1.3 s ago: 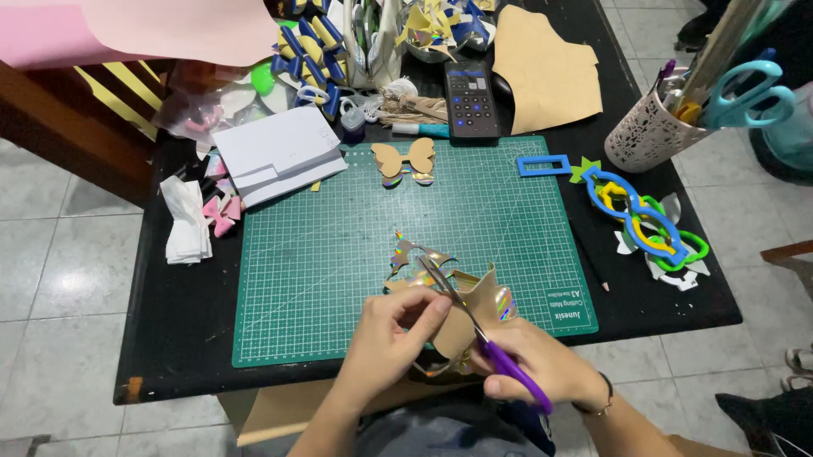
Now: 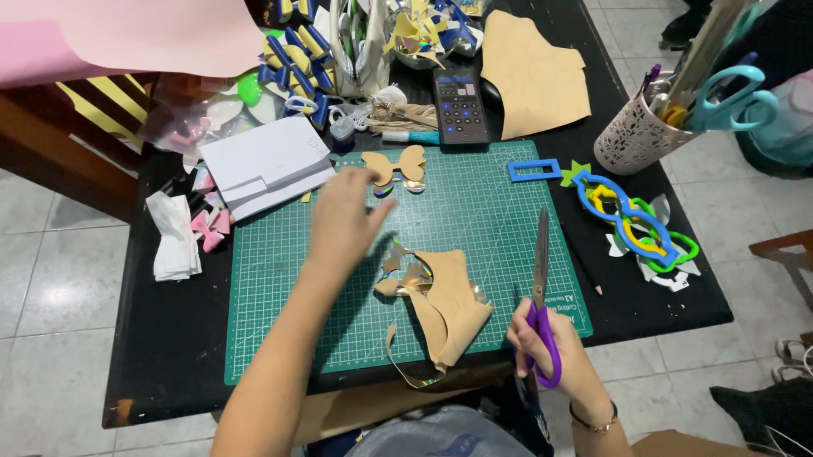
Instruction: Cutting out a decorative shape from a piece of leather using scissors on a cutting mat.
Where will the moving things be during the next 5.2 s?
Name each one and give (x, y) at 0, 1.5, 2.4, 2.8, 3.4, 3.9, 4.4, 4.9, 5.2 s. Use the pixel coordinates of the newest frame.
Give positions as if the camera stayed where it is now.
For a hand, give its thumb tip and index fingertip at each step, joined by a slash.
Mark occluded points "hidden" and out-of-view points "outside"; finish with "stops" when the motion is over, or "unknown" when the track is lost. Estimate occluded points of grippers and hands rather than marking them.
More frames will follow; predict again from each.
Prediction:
purple-handled scissors: (539, 308) (566, 289) (511, 352) (510, 353) (512, 355) (512, 352) stops
tan leather sheet with holographic side: (442, 305) (459, 287) (469, 277) (470, 276) (474, 277) (471, 267) (466, 273) stops
left hand: (395, 201)/(377, 182) (484, 308)/(478, 317) (492, 296)/(496, 302) (493, 299)/(498, 306) (495, 301)/(502, 307) (493, 291)/(487, 273) (497, 307)/(482, 282) (494, 309)/(481, 285) (501, 304)/(478, 289)
right hand: (517, 326)/(524, 342) (513, 304)/(543, 314) (504, 389)/(505, 383) (500, 391)/(505, 385) (498, 391)/(512, 392) (494, 385)/(509, 389) (512, 391)/(497, 385) (514, 386)/(500, 385) (507, 382)/(504, 384)

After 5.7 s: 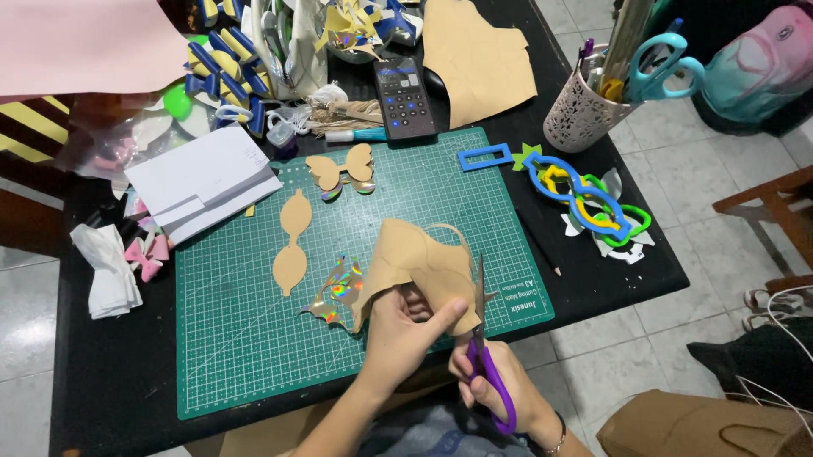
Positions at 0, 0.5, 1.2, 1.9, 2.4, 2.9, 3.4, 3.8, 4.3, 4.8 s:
purple-handled scissors: (480, 341) (479, 343) (483, 348) (480, 350) (480, 352) (479, 352) (483, 353) stops
tan leather sheet with holographic side: (422, 269) (419, 267) (422, 271) (421, 274) (421, 276) (423, 279) (427, 284) (429, 288) (429, 294) (432, 296)
left hand: (463, 304)/(450, 279) (460, 300)/(444, 271) (459, 310)/(442, 278) (459, 314)/(445, 281) (452, 310)/(438, 268) (455, 321)/(447, 297) (454, 328)/(447, 311) (456, 329)/(437, 325) (456, 334)/(449, 257) (456, 340)/(449, 310)
right hand: (475, 384)/(473, 378) (472, 384)/(474, 381) (475, 385)/(485, 388) (479, 394)/(481, 387) (478, 394)/(491, 394) (486, 403)/(490, 390) (482, 405)/(500, 394) (491, 408)/(488, 387) (484, 412)/(505, 392) (491, 413)/(501, 389)

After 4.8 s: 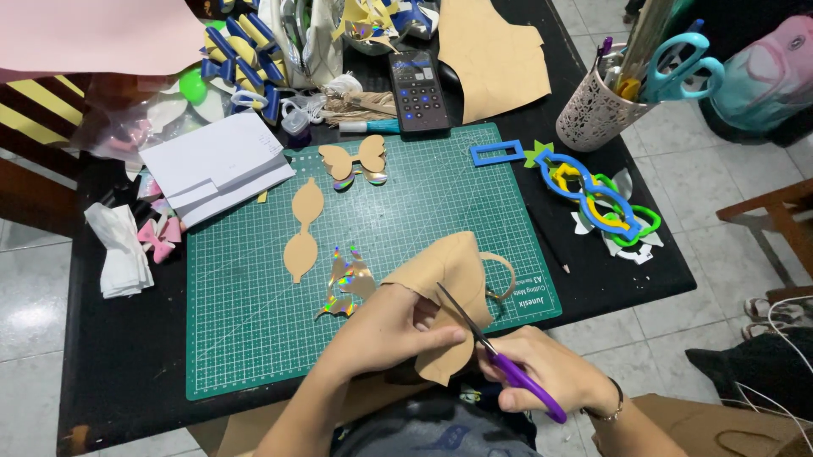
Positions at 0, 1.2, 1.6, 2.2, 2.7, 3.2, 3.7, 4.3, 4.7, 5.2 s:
purple-handled scissors: (492, 350) (482, 352) (482, 354) (476, 354) (476, 347) (477, 346) (474, 344) (483, 340) stops
left hand: (466, 331)/(460, 302) (454, 309)/(444, 269) (456, 314)/(447, 279) (457, 309)/(446, 267) (454, 294)/(455, 318) (457, 294)/(456, 344) (453, 295)/(453, 346) (461, 299)/(462, 296) (453, 300)/(450, 284) (460, 302)/(449, 275)
right hand: (500, 402)/(508, 381) (473, 386)/(467, 401) (472, 387)/(470, 404) (467, 391)/(478, 410) (465, 377)/(440, 319) (467, 376)/(443, 310) (455, 376)/(452, 376) (473, 371)/(458, 374) (468, 373)/(466, 386) (480, 372)/(452, 375)

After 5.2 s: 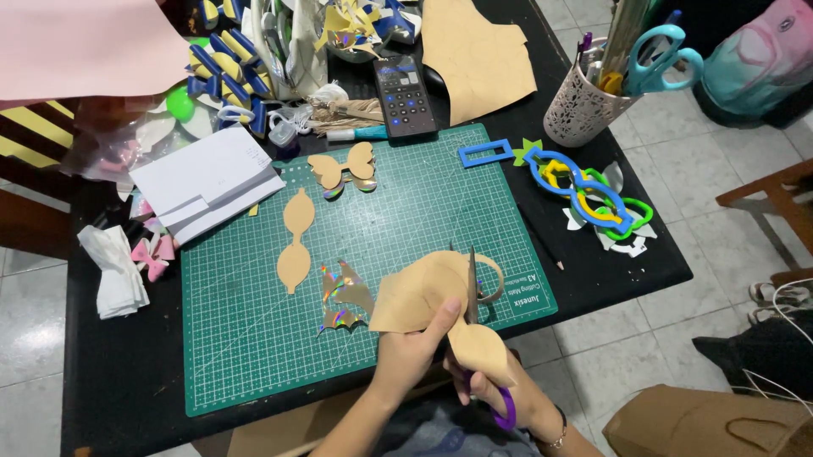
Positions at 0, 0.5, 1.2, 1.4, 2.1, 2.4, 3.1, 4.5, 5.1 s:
left hand: (454, 305)/(442, 279) (448, 308)/(444, 287) (449, 307)/(437, 280) (447, 310)/(438, 282) (450, 308)/(443, 283) (450, 310)/(446, 284) (452, 309)/(421, 252) (449, 315)/(428, 259) (442, 301)/(445, 293)
right hand: (476, 375)/(450, 379) (472, 378)/(478, 397) (477, 378)/(474, 398) (474, 378)/(478, 404) (480, 388)/(474, 406) (489, 387)/(493, 410) (494, 393)/(484, 397) (481, 395)/(509, 384) (480, 393)/(499, 382)

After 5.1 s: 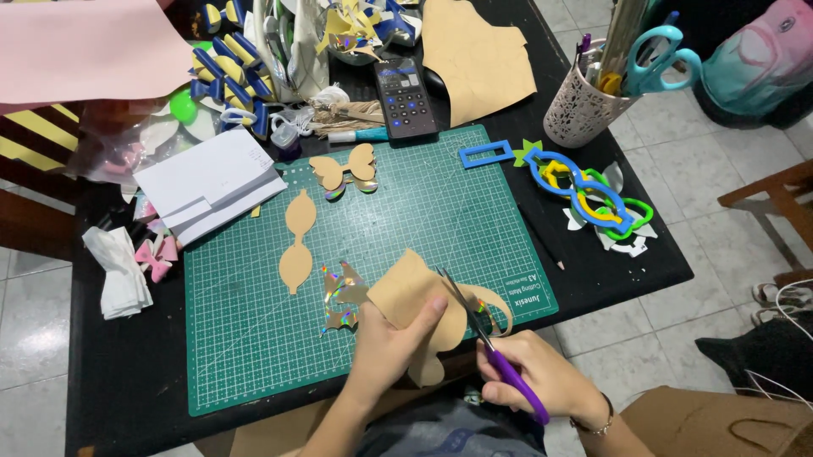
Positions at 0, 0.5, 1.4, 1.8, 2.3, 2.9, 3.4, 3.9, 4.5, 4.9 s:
purple-handled scissors: (489, 347) (473, 345) (471, 345) (471, 344) (482, 342) (489, 336) (492, 340) (492, 342) (475, 332) (474, 335)
tan leather sheet with holographic side: (420, 302) (428, 312) (428, 314) (428, 313) (422, 299) (422, 281) (422, 281) (426, 283) (435, 257) (424, 252)
left hand: (443, 300)/(446, 293) (449, 306)/(443, 298) (449, 306)/(447, 306) (449, 308)/(445, 302) (445, 303)/(440, 295) (449, 303)/(420, 225) (448, 306)/(423, 223) (447, 305)/(430, 230) (460, 291)/(450, 282) (445, 285)/(420, 279)
right hand: (480, 391)/(500, 381) (462, 385)/(469, 386) (461, 381)/(465, 383) (456, 377)/(463, 383) (479, 387)/(479, 376) (496, 386)/(500, 372) (488, 384)/(500, 375) (483, 383)/(502, 380) (450, 368)/(465, 366) (458, 377)/(472, 368)

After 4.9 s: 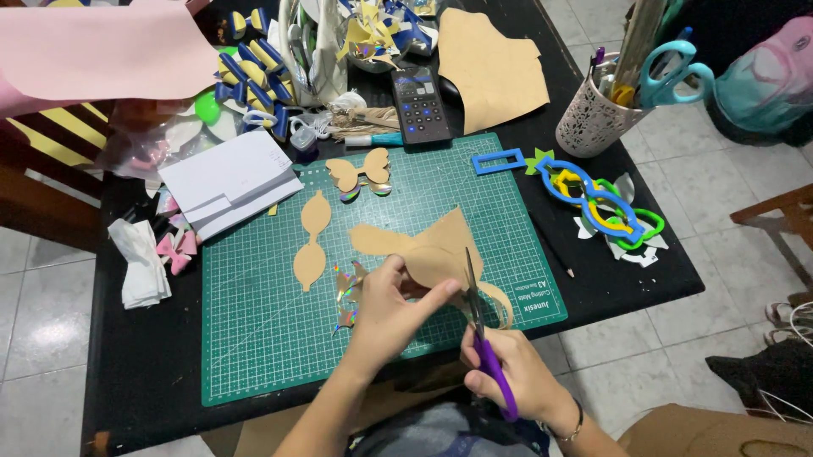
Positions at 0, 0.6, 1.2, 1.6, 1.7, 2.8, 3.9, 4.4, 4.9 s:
purple-handled scissors: (481, 336) (482, 334) (484, 337) (485, 335) (480, 337) (464, 342) stops
tan leather sheet with holographic side: (434, 254) (427, 248) (425, 247) (428, 250) (431, 260) (438, 274) (439, 273) (440, 281) (437, 285)
left hand: (454, 286)/(429, 280) (454, 295)/(451, 222) (456, 298)/(453, 226) (454, 291)/(435, 237) (447, 279)/(407, 285) (443, 292)/(449, 291) (441, 292)/(448, 295) (446, 300)/(449, 303) (440, 304)/(444, 307)
right hand: (465, 376)/(478, 370) (487, 390)/(486, 365) (477, 385)/(494, 372) (472, 379)/(492, 368) (465, 378)/(486, 367) (461, 385)/(454, 376) (464, 382)/(465, 383) (471, 384)/(464, 376) (465, 388)/(469, 386)

